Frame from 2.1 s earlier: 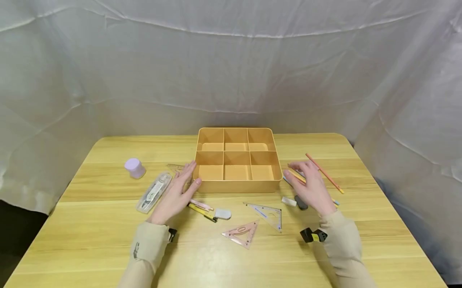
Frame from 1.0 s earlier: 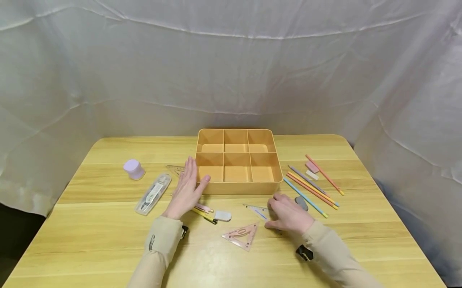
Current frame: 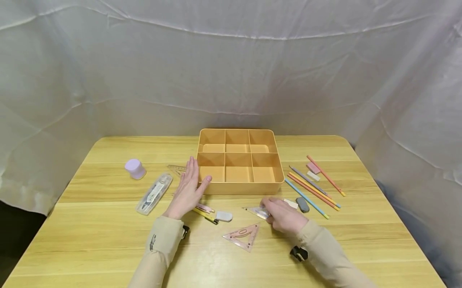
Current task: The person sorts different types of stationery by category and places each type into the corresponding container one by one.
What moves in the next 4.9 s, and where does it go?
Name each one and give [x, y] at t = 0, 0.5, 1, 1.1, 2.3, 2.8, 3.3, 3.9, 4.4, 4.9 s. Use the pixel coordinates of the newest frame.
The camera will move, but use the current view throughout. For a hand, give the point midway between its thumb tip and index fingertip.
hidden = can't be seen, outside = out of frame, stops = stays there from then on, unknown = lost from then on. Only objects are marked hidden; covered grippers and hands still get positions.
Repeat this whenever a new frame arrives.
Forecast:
clear bluish set square: [259, 212] [264, 206] [273, 185] [274, 184] [281, 162] [275, 165] [272, 170] [272, 173] stops
right hand: [268, 214] [263, 207] [272, 190] [273, 189] [287, 151] [284, 154] [278, 161] stops

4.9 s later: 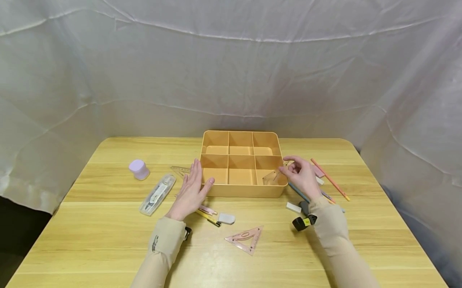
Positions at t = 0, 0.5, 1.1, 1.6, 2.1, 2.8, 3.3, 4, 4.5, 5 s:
right hand: [282, 164] [291, 164] [277, 179] [262, 211] [256, 222] [246, 232] stops

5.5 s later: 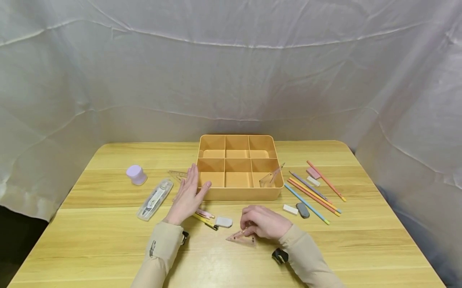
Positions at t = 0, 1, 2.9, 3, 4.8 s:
pink transparent set square: [243, 238] [242, 228] [257, 182] [255, 179] [267, 180]
right hand: [244, 233] [247, 226] [265, 181] [267, 180] [274, 179]

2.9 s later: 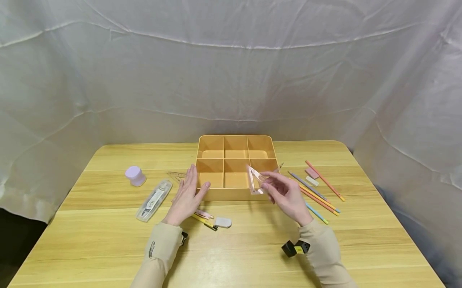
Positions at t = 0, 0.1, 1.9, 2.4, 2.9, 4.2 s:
pink transparent set square: [256, 182] [253, 179] [265, 180] [264, 180] stops
right hand: [263, 181] [265, 180] [273, 179] [272, 182] [273, 183] [280, 175]

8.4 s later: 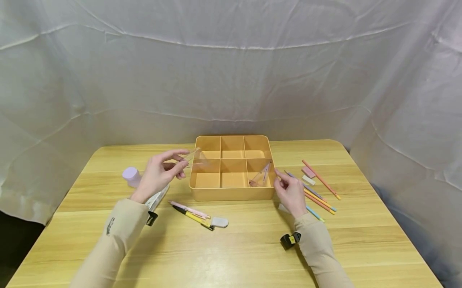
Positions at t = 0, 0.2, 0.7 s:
clear brownish set square: [198, 159] [203, 161] [224, 160]
left hand: [190, 159] [196, 162] [217, 162]

